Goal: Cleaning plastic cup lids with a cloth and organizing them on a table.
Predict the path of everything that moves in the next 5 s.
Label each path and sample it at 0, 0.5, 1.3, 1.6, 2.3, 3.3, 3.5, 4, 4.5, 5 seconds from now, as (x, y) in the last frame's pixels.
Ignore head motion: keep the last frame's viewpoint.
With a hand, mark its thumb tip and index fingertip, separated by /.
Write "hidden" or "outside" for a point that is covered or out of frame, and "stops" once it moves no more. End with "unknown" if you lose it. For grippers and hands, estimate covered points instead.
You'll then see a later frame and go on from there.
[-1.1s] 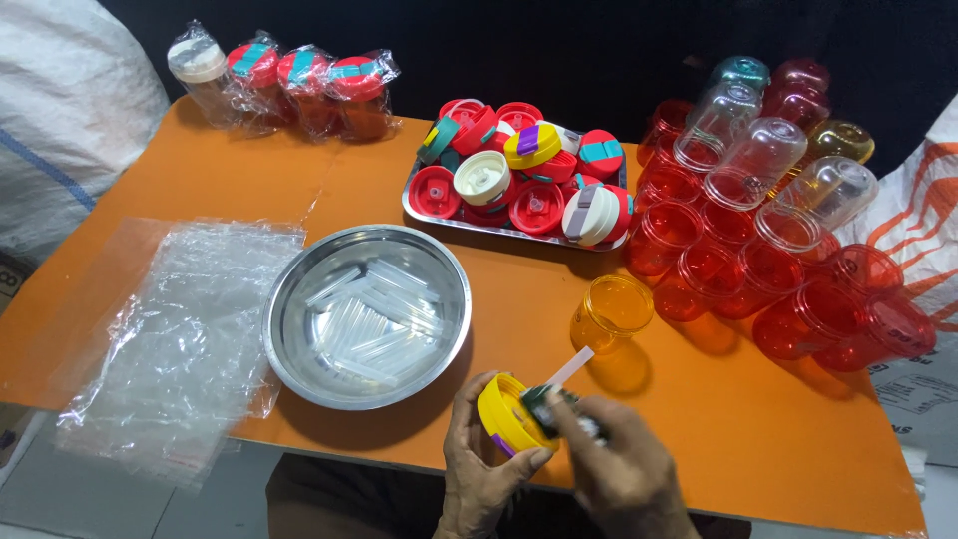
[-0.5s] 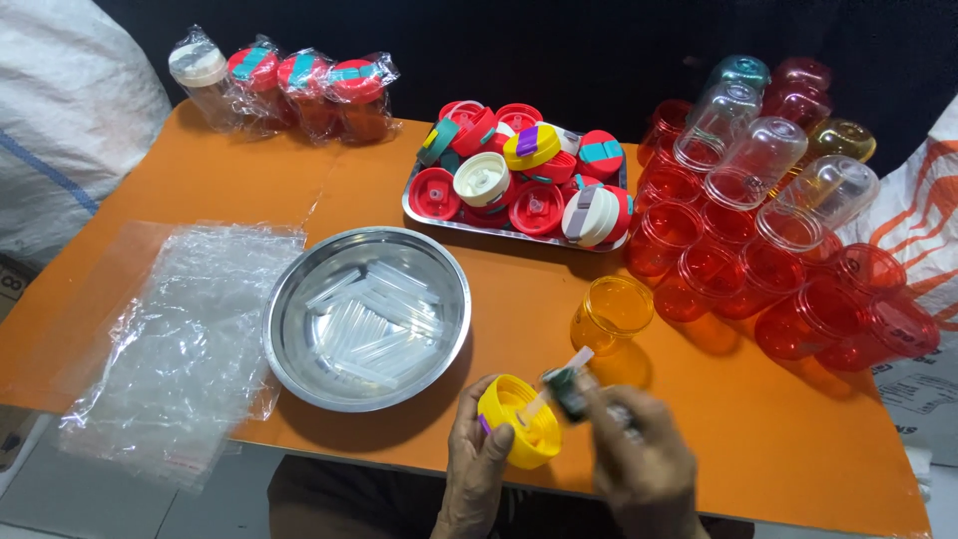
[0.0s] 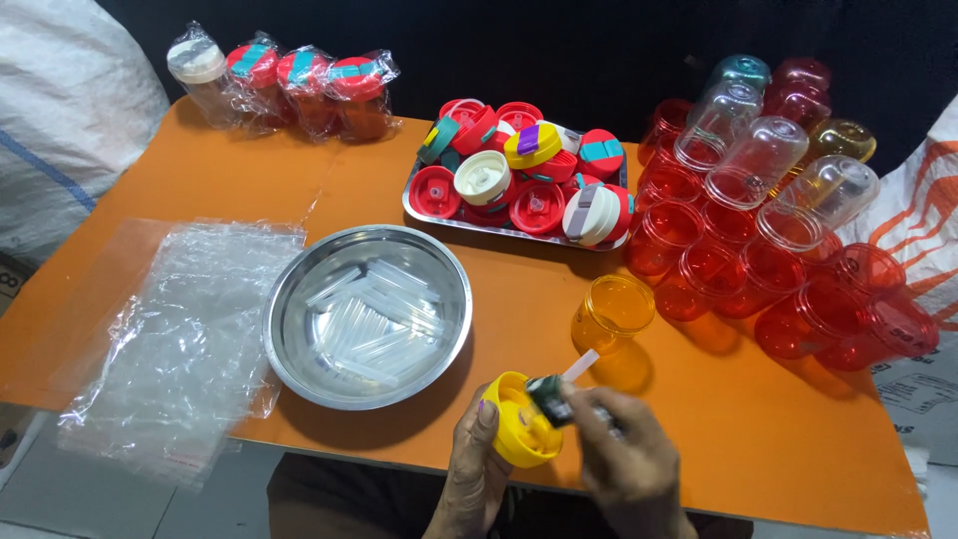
yellow lid with purple tab and straw: (521, 419) (521, 418) (525, 427) (524, 428) (511, 404) (518, 406) (517, 406) (512, 408) stops
dark green patterned cloth: (555, 401) (589, 396) (592, 403) (596, 399) (541, 400) (572, 380) (576, 379) (555, 393) (583, 396) (626, 401)
left hand: (485, 403)/(520, 386) (477, 394)/(516, 386) (481, 381)/(533, 400) (483, 382)/(531, 399) (509, 409)/(503, 368) (500, 410)/(503, 367) (496, 410)/(500, 367) (492, 407)/(504, 368) (482, 398)/(501, 369) (479, 394)/(495, 368)
right hand: (588, 420)/(574, 393) (607, 406)/(603, 376) (615, 417)/(610, 392) (615, 412)/(608, 383) (588, 424)/(564, 391) (590, 392)/(586, 364) (591, 391)/(583, 367) (573, 402)/(561, 385) (599, 402)/(589, 393) (644, 402)/(636, 397)

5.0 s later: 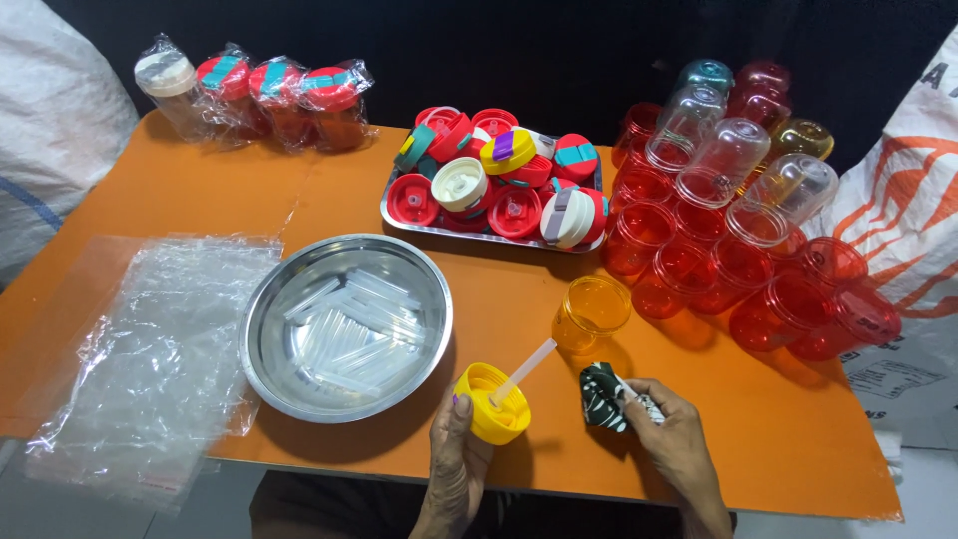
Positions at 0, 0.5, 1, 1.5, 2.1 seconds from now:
yellow lid with purple tab and straw: (493, 403) (490, 396) (492, 395) (537, 349) (601, 275)
dark green patterned cloth: (606, 397) (633, 384) (638, 377) (638, 391) (638, 391)
left hand: (461, 396)/(477, 370) (461, 392)/(474, 376) (466, 390)/(482, 364) (563, 374)/(521, 301) (638, 319)/(576, 212)
right hand: (625, 397)/(617, 393) (659, 378)/(675, 361) (643, 372)/(664, 348) (564, 395)/(599, 309) (605, 313)/(613, 231)

